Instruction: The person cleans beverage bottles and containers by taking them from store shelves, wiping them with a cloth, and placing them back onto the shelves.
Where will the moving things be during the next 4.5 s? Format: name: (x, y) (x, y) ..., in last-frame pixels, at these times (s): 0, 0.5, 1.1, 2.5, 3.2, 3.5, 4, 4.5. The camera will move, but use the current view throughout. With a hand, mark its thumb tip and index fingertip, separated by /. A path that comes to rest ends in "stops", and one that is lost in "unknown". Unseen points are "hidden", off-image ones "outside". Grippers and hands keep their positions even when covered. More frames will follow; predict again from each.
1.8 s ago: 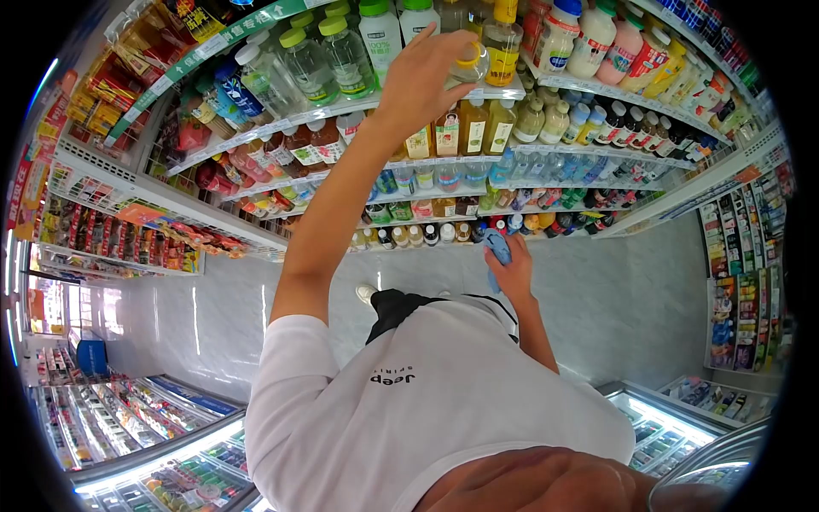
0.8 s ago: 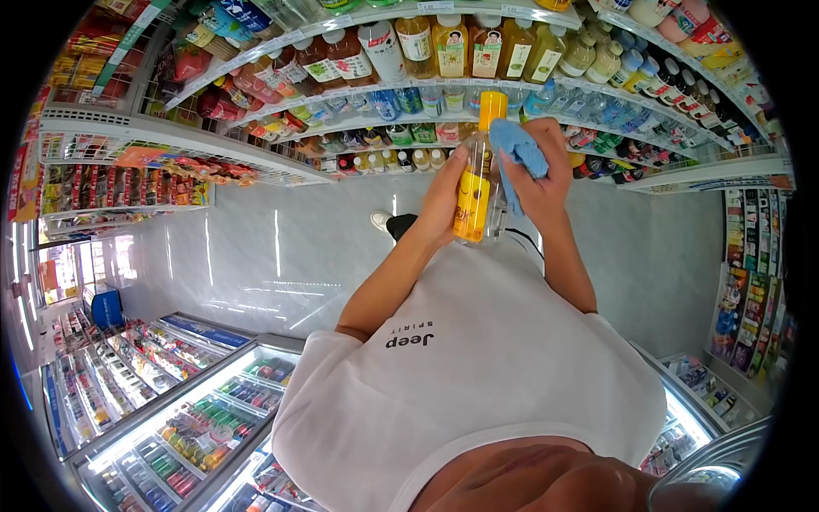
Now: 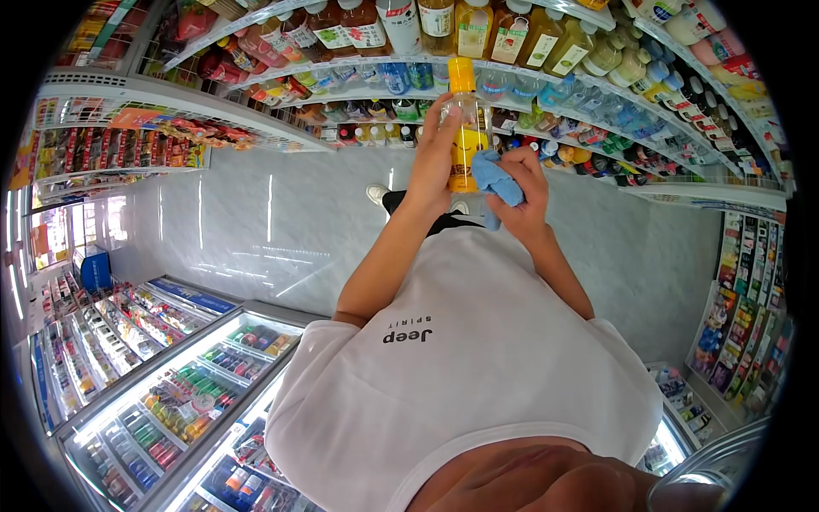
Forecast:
clear honey water bottle with yellow cap and label: (467, 131) (476, 131) (479, 149) (463, 141) (477, 148) (464, 120) (490, 144) (466, 115)
blue cleaning cloth: (495, 180) (509, 182) (513, 154) (488, 195) (506, 150) (488, 196) (530, 134) (499, 179)
left hand: (454, 111)/(457, 99) (457, 105)/(492, 118) (468, 126)/(484, 130) (445, 113)/(477, 119) (465, 133)/(479, 132) (437, 107)/(466, 109) (483, 141)/(485, 123) (456, 108)/(463, 95)
right hand: (487, 192)/(493, 165) (499, 188)/(506, 164) (498, 162)/(511, 136) (474, 209)/(484, 179) (490, 164)/(501, 133) (472, 214)/(485, 180) (516, 136)/(528, 118) (484, 190)/(495, 155)

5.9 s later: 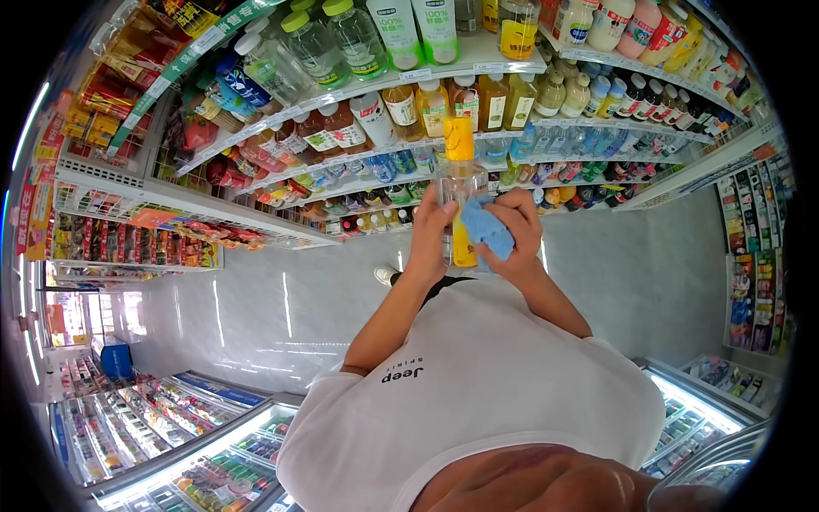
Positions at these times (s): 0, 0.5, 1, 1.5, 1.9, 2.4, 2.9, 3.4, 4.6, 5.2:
clear honey water bottle with yellow cap and label: (461, 198) (449, 212) (439, 202) (453, 209) (440, 203) (442, 200) (463, 222) (423, 205) (469, 223) (446, 197)
blue cleaning cloth: (486, 228) (477, 204) (481, 239) (480, 187) (475, 235) (475, 263) (483, 188) (456, 264) (496, 211) (473, 273)
left hand: (452, 204)/(454, 182) (450, 218)/(459, 200) (423, 199)/(457, 194) (434, 203)/(456, 199) (407, 183)/(459, 180) (416, 183)/(460, 179) (452, 212)/(476, 214) (390, 189)/(435, 185) (445, 207)/(476, 203) (417, 182)/(459, 176)
right hand: (469, 238)/(485, 205) (468, 211)/(475, 184) (469, 249)/(475, 218) (471, 194)/(477, 171) (471, 248)/(467, 213) (468, 274)/(464, 247) (476, 200)/(479, 166) (453, 276)/(447, 246) (487, 224)/(491, 191) (469, 280)/(466, 262)

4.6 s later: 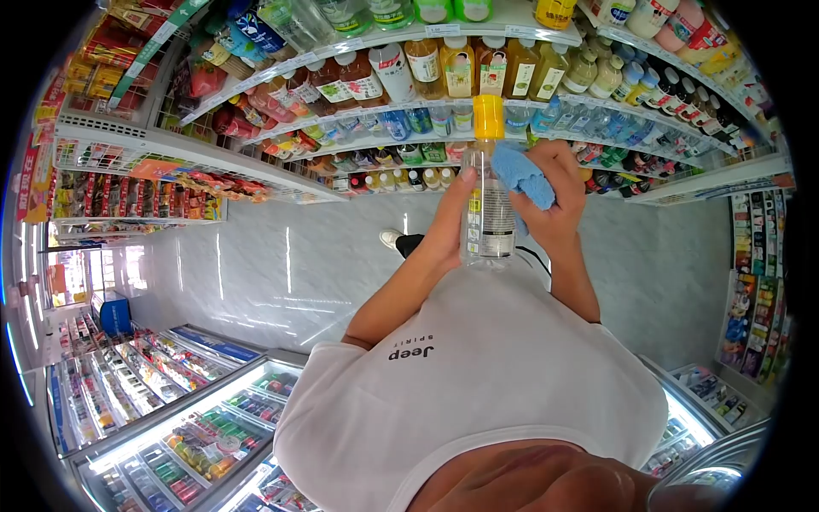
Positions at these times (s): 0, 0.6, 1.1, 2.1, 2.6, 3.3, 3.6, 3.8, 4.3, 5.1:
clear honey water bottle with yellow cap and label: (489, 187) (467, 155) (486, 165) (475, 171) (501, 191) (478, 175) (474, 168) (476, 163) (464, 155) (505, 180)
blue cleaning cloth: (521, 177) (490, 240) (504, 218) (519, 235) (550, 172) (527, 206) (506, 203) (494, 209) (506, 225) (544, 214)
left hand: (465, 166)/(497, 167) (437, 136)/(482, 136) (460, 145)/(501, 153) (448, 150)/(495, 153) (496, 191)/(511, 178) (456, 137)/(492, 144) (453, 132)/(485, 138) (448, 130)/(481, 139) (432, 121)/(474, 127) (508, 183)/(515, 143)
right hand: (509, 189)/(518, 154) (483, 247)/(484, 227) (492, 224)/(499, 195) (505, 245)/(511, 211) (533, 170)/(543, 152) (514, 213)/(519, 184) (496, 211)/(508, 185) (487, 215)/(493, 193) (498, 224)/(502, 210) (520, 225)/(539, 188)

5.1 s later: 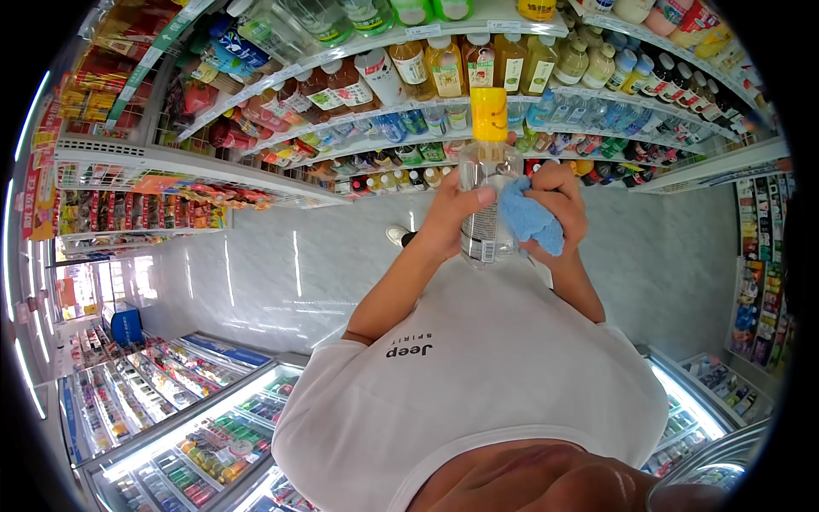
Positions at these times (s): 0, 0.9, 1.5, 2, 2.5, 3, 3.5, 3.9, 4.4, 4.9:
clear honey water bottle with yellow cap and label: (489, 183) (479, 180) (493, 186) (495, 188) (493, 212) (491, 221) (473, 148) (498, 32) outside outside
blue cleaning cloth: (529, 216) (527, 218) (547, 193) (530, 211) (561, 189) (523, 184) (552, 206) (567, 205) stops
left hand: (488, 187)/(500, 143) (467, 185)/(493, 167) (520, 224)/(487, 154) (501, 231)/(488, 164) (491, 247)/(488, 185) (484, 239)/(512, 210) (485, 168)/(481, 134) (520, 64)/outside (526, 3)/outside (524, 3)/outside
right hand: (504, 229)/(521, 191) (508, 218)/(518, 191) (527, 189)/(540, 171) (520, 214)/(532, 186) (546, 190)/(546, 166) (523, 162)/(511, 155) (555, 188)/(550, 183) (575, 189)/(567, 185) stops

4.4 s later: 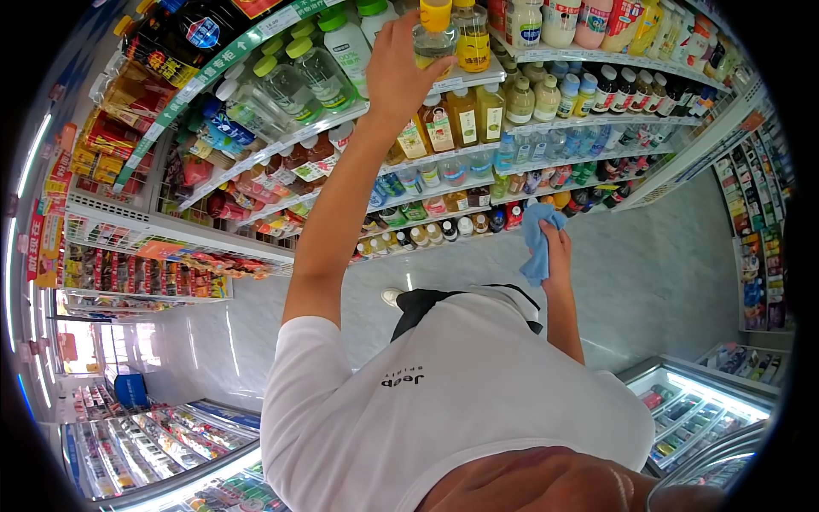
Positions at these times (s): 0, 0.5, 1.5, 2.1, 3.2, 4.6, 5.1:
clear honey water bottle with yellow cap and label: (435, 38) (437, 39) (431, 32) (417, 26) (417, 26) hidden hidden
clear honey water bottle with yellow cap and label: (471, 35) (471, 35) (471, 35) (476, 33) (454, 193) (463, 253) (449, 236)
blue cleaning cloth: (539, 238) (535, 239) (534, 243) (538, 246) (527, 234) (479, 220) (460, 247)
left hand: (453, 61)/(418, 14) (455, 60)/(422, 26) (459, 51)/(423, 22) (486, 34)/outside (418, 176)/(459, 165) (446, 226)/(465, 237) (426, 217)/(452, 219)
right hand: (545, 221)/(540, 219) (540, 221)/(536, 221) (539, 226)/(534, 223) (544, 229)/(541, 225) (531, 216)/(526, 215) (470, 214)/(476, 207) (459, 257)/(455, 234)

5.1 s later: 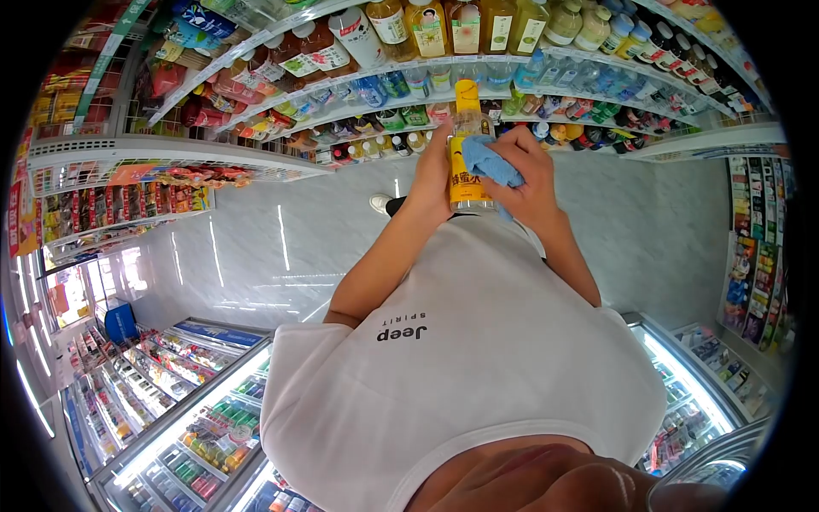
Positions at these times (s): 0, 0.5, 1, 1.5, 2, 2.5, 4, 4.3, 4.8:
clear honey water bottle with yellow cap and label: (470, 148) (476, 142) (497, 155) (486, 160) (500, 194) (469, 166) (481, 160) (474, 120) (484, 132)
blue cleaning cloth: (490, 165) (506, 175) (556, 117) (525, 152) (583, 139) (553, 165) (520, 154) (484, 182) (506, 138)
left hand: (448, 123)/(478, 130) (456, 119)/(477, 113) (503, 160)/(492, 113) (479, 151)/(477, 115) (493, 225)/(535, 177) (474, 200)/(460, 131) (454, 120)/(494, 136) (431, 100)/(482, 105) (447, 104)/(480, 104)
right hand: (487, 177)/(486, 149) (491, 188)/(498, 155) (536, 114)/(550, 91) (512, 165)/(518, 129) (560, 136)/(574, 107) (554, 170)/(543, 138) (518, 170)/(519, 133) (475, 197)/(479, 167) (506, 156)/(503, 118)

